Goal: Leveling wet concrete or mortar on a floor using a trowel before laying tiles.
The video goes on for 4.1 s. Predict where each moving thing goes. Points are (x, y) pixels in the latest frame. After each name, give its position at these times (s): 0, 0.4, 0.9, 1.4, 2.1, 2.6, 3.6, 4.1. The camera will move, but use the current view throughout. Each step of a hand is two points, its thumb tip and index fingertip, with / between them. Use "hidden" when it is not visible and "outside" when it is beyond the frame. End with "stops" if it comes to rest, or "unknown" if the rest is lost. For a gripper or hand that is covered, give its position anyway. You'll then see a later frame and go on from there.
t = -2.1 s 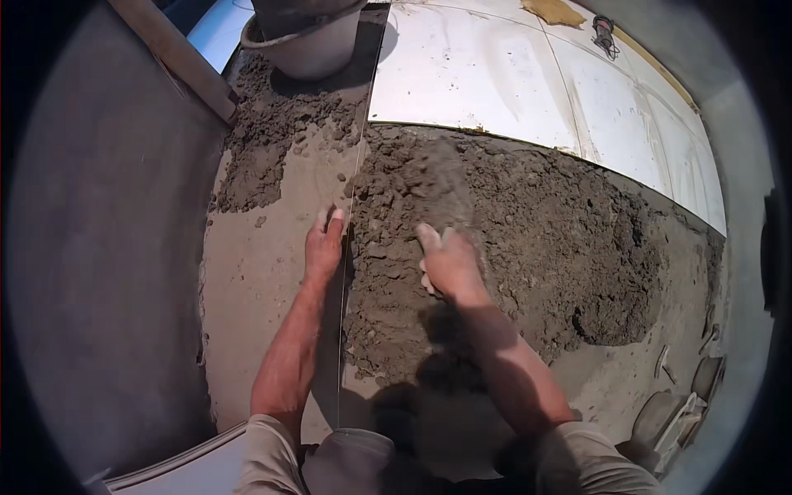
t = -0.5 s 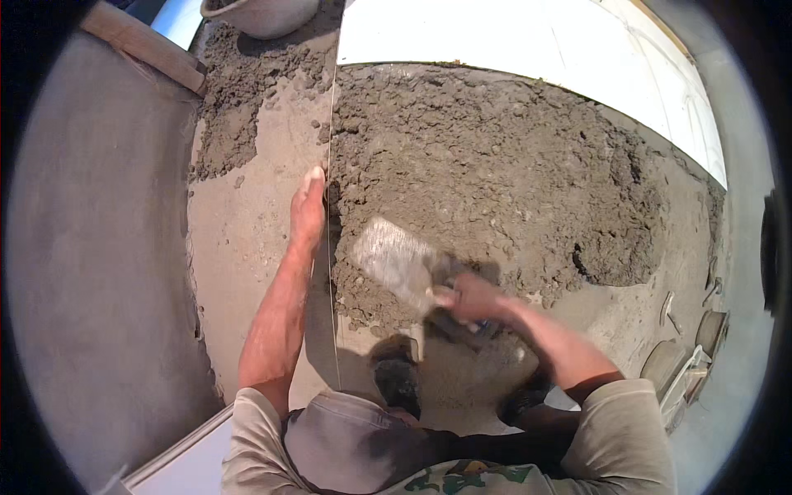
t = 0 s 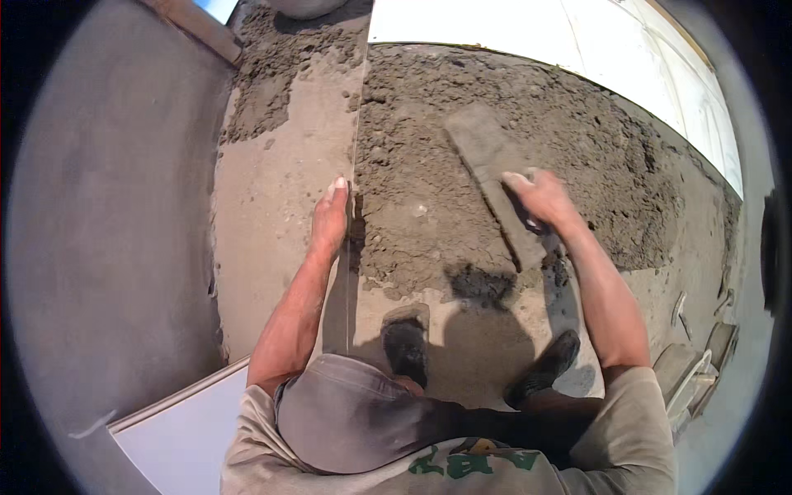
long rectangular trowel: (500, 186) (467, 283) (695, 258) (601, 277) (637, 243) (572, 262) (437, 231) (458, 210)
left hand: (340, 181)/(342, 181) (363, 186)/(343, 178) (383, 175)/(358, 150) (402, 198)/(383, 170) (374, 174)/(356, 159) (393, 171)/(375, 151) (341, 181)/(348, 187) (338, 177)/(356, 184)
right hand: (509, 177)/(520, 185) (467, 289)/(479, 284) (679, 274)/(691, 276) (586, 288)/(592, 286) (620, 272)/(637, 266) (559, 292)/(570, 290) (408, 253)/(432, 256) (453, 255)/(482, 239)

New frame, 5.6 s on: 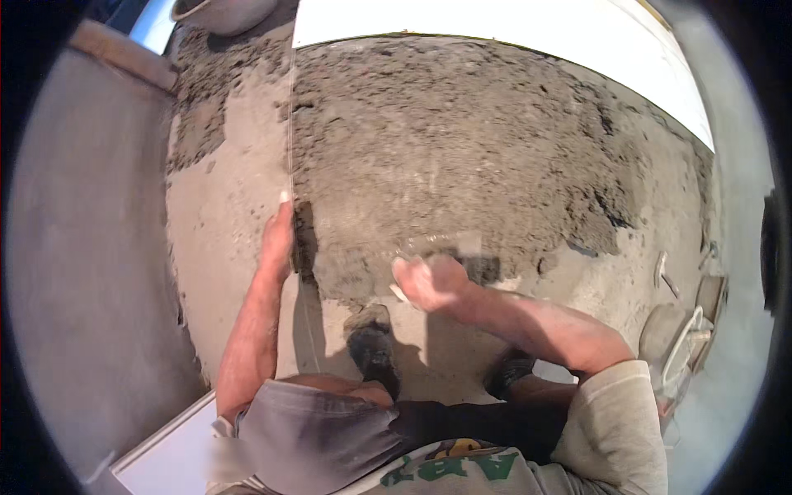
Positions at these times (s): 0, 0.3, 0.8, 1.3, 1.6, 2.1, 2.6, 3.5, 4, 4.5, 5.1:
long rectangular trowel: (396, 266) (480, 207) (653, 227) (566, 215) (581, 223) (509, 113) (474, 121) (511, 128) (513, 109) (485, 117) (499, 109)
left hand: (285, 195)/(306, 207) (283, 201)/(294, 203) (287, 191)/(283, 194) (280, 195)/(277, 195) (275, 195)/(270, 194) (272, 184)/(266, 184) (282, 179)/(272, 177) (258, 200)/(250, 198) (269, 196)/(258, 194) (271, 198)/(260, 195) (258, 209)/(246, 204)
right hand: (400, 285)/(404, 275) (469, 218)/(486, 210) (640, 244)/(654, 248) (554, 209)/(564, 218) (580, 214)/(578, 223) (503, 140)/(523, 132) (472, 119)/(494, 130) (517, 110)/(537, 126) (511, 84)/(522, 107) (493, 95)/(505, 117) (499, 89)/(512, 111)

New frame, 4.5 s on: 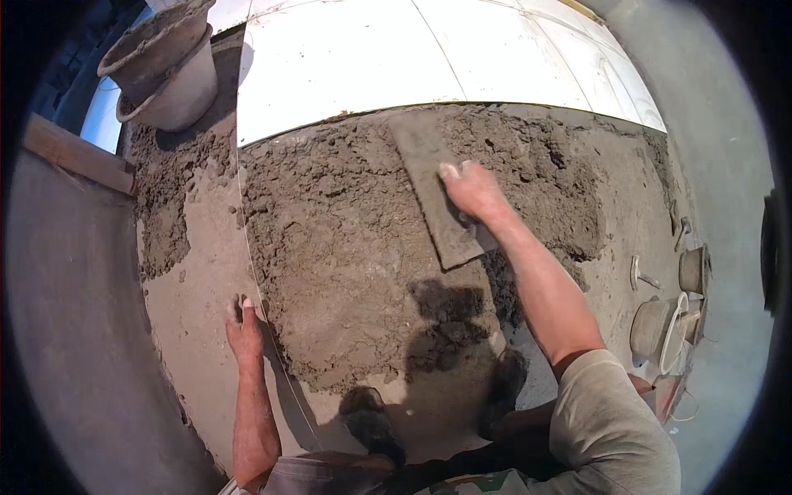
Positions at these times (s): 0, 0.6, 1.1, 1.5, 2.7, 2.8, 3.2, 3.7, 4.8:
long rectangular trowel: (439, 188) (452, 174) (369, 195) (335, 210) (425, 216) (424, 240) (590, 269) (557, 312) (392, 167)
left hand: (246, 301)/(236, 296) (236, 311)/(224, 305) (235, 311)/(224, 305) (240, 304)/(230, 298) (237, 295)/(229, 289) (244, 283)/(234, 276) (239, 290)/(230, 282) (237, 300)/(223, 288) (228, 288)/(226, 284)
right hand: (444, 166)/(459, 182) (449, 154)/(464, 171) (364, 173)/(377, 195) (324, 191)/(343, 207) (425, 218)/(441, 227) (426, 231)/(443, 236) (598, 292)/(594, 297) (544, 321)/(545, 328) (391, 205)/(406, 190)

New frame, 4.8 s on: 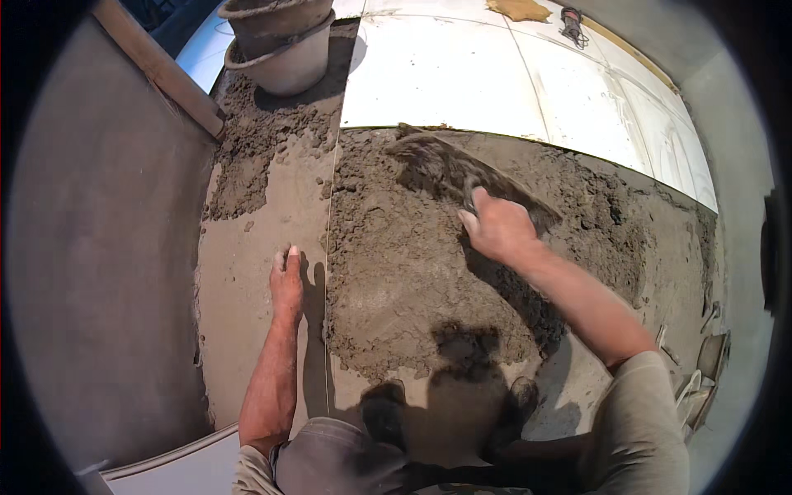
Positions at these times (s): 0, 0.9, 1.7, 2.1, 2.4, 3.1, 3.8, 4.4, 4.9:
long rectangular trowel: (476, 183) (460, 200) (406, 219) (420, 230) (408, 203) (411, 321) (507, 349) (525, 317) (534, 204)
left hand: (294, 249)/(289, 246) (291, 257)/(288, 255) (301, 256)/(296, 251) (295, 267)/(292, 262) (304, 262)/(303, 259) (308, 264)/(305, 258) (308, 261)/(311, 257) (318, 265)/(314, 263) (335, 265)/(328, 256)
right hand: (468, 216)/(483, 206) (462, 188)/(484, 198) (410, 205)/(432, 219) (430, 224)/(451, 229) (415, 190)/(438, 196) (424, 333)/(439, 321) (529, 368)/(538, 354) (532, 325)/(545, 314) (541, 201)/(556, 202)

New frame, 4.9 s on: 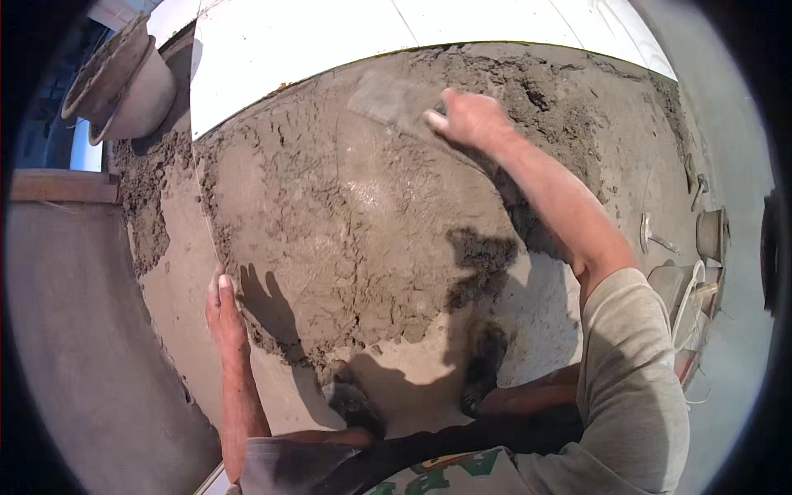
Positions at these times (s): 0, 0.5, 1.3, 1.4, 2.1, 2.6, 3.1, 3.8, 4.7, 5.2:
long rectangular trowel: (423, 121) (364, 271) (578, 313) (545, 297) (551, 277) (536, 280) (471, 260) (442, 251) (590, 194) (605, 191)
left hand: (223, 279)/(224, 268) (222, 264)/(220, 251) (217, 297)/(207, 273) (211, 320)/(200, 296) (272, 289)/(257, 252) (276, 312)/(262, 284) (290, 298)/(281, 273) (266, 284)/(258, 260) (285, 268)/(275, 245) (272, 287)/(261, 263)
right hand: (427, 115)/(453, 109) (372, 289)/(394, 283) (577, 320)/(577, 321) (539, 292)/(538, 308) (532, 312)/(551, 291) (550, 299)/(555, 295) (469, 281)/(489, 278) (452, 271)/(467, 273) (575, 212)/(594, 217) (595, 210)/(608, 212)

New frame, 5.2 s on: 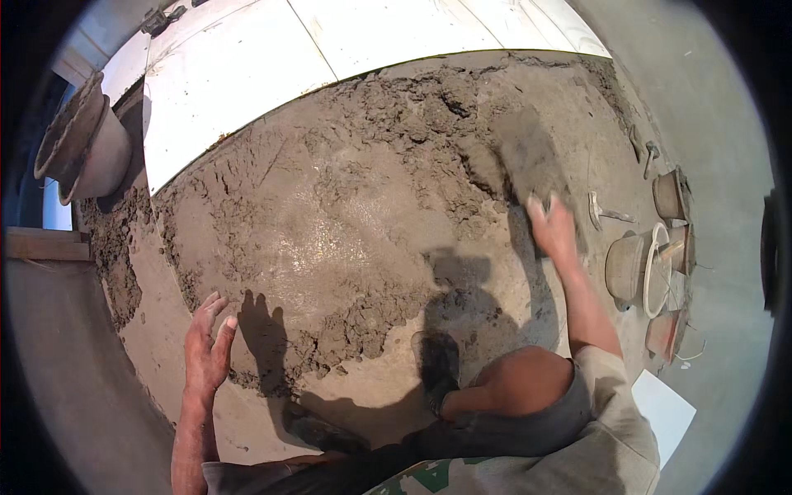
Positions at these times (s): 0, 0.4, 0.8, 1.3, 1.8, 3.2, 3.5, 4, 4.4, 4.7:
long rectangular trowel: (538, 179) (511, 243) (498, 207) (527, 219) (476, 242) (375, 313) (413, 246) (407, 250) (427, 264) (357, 288)
left hand: (233, 322)/(222, 302) (222, 341)/(212, 324) (223, 336)/(212, 315) (227, 327)/(215, 307) (207, 330)/(195, 310) (209, 340)/(205, 327) (215, 333)/(206, 315) (207, 337)/(197, 319) (200, 352)/(191, 337) (189, 352)/(182, 342)
right hand: (530, 200)/(546, 199) (502, 257)/(507, 257) (494, 187)/(491, 196) (526, 207)/(522, 211) (493, 258)/(490, 259) (398, 331)/(412, 311) (436, 271)/(454, 264) (417, 268)/(434, 260) (418, 277)/(428, 282) (353, 300)/(368, 312)

